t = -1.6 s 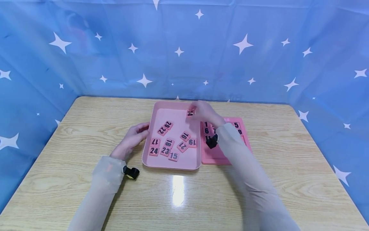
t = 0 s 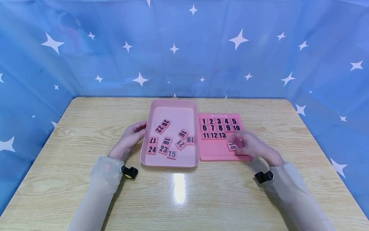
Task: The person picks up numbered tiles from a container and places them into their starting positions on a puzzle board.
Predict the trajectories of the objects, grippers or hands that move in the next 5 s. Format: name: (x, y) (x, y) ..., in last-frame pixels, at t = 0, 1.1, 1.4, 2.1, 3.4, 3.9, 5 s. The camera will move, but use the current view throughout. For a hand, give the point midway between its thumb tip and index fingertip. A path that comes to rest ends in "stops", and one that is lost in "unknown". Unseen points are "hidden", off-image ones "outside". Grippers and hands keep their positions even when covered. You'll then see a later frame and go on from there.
pink number 14 tile: (232, 146) (232, 142) (230, 137) stops
pink number 15 tile: (172, 154) (172, 154) (172, 154) (172, 154) (172, 154) (172, 155) (190, 146)
right hand: (237, 147) (238, 143) (239, 139) (236, 137) (176, 154) (175, 157) (194, 148)

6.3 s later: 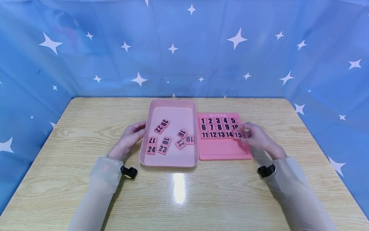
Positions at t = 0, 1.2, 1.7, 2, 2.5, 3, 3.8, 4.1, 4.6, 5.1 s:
pink number 16 tile: (182, 133) (182, 133) (182, 133) (182, 133) (182, 133) (182, 133) (182, 133) (182, 133) (181, 133) (189, 131)
right hand: (243, 136) (245, 135) (244, 135) (239, 130) (209, 123) (189, 129) (186, 133) (186, 136) (185, 136) (193, 133)

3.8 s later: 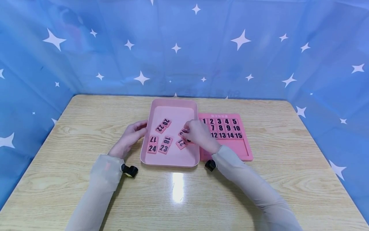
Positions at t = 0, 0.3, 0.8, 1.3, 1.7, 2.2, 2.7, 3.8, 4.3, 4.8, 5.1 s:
pink number 16 tile: (183, 133) (183, 133) (182, 133) (191, 131) (206, 138) (210, 147) (210, 146) (207, 143) stops
right hand: (187, 133) (187, 135) (186, 136) (195, 133) (211, 138) (213, 148) (215, 148) (212, 145) (210, 139) (182, 125) (166, 123)

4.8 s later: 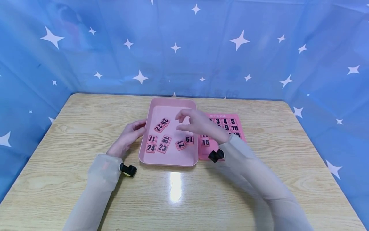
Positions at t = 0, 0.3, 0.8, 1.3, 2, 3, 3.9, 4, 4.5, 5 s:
pink number 17 tile: (152, 139) (152, 139) (152, 139) (151, 139) (152, 136) (186, 122) (219, 144) (219, 145) stops
right hand: (181, 124) (165, 123) (157, 134) (156, 139) (156, 139) (190, 125) (224, 146) (223, 148) (223, 148) (227, 149)

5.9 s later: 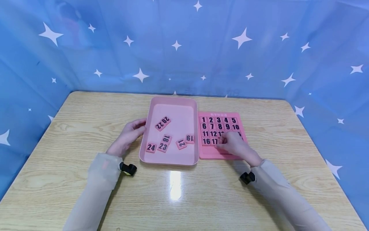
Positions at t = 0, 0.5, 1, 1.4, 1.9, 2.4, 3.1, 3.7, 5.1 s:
pink number 18 tile: (167, 139) (167, 139) (167, 139) (167, 139) (166, 139) (166, 137) (190, 130) (222, 141) (227, 145)
right hand: (223, 147) (208, 133) (180, 136) (173, 140) (171, 140) (171, 138) (195, 132) (228, 142) (232, 147)

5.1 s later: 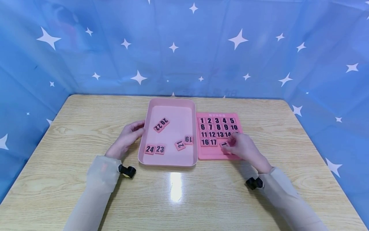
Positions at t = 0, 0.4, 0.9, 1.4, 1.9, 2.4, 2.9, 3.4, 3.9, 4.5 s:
pink number 19 tile: (189, 139) (189, 139) (189, 139) (189, 139) (189, 139) (189, 139) (189, 137) (214, 134) (234, 142) (234, 144)
right hand: (230, 147) (229, 147) (229, 144) (223, 138) (194, 136) (192, 142) (191, 140) (218, 136) (237, 143) (238, 146)

